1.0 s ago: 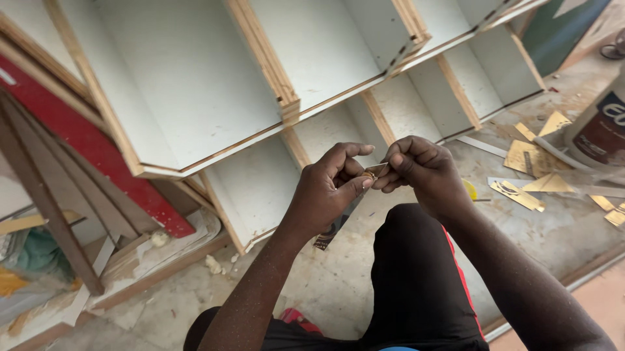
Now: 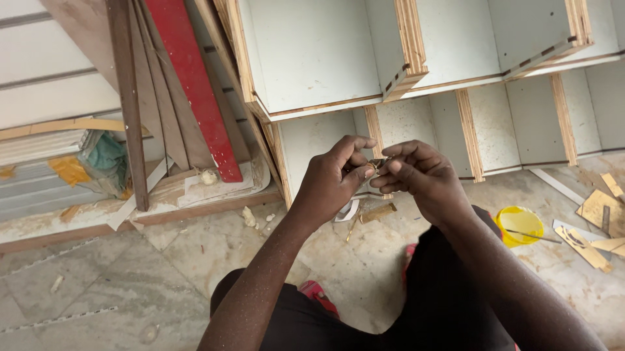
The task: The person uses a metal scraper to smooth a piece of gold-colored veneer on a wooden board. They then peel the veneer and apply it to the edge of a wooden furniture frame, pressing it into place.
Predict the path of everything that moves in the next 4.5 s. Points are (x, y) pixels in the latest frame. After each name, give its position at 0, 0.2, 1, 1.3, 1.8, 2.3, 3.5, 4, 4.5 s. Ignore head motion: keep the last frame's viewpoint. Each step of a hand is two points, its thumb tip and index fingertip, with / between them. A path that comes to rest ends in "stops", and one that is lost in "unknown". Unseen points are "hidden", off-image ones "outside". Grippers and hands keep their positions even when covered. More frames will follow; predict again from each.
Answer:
gold veneer strip: (377, 167) (362, 159) (267, 109) (263, 115) (259, 121) (257, 124) stops
left hand: (373, 171)/(371, 144) (353, 179)/(346, 159) (222, 112)/(202, 96) (262, 146)/(258, 144) (252, 130)/(251, 125) (268, 134)/(261, 130) (262, 138)/(257, 132) (260, 132)/(259, 130) (259, 133)/(256, 131)
right hand: (397, 163)/(389, 156) (389, 152)/(385, 151) (272, 121)/(272, 110) (265, 128)/(265, 122) (249, 122)/(250, 118) (245, 124)/(245, 121) (247, 117)/(248, 117) (238, 121)/(242, 121) (239, 118)/(242, 117)

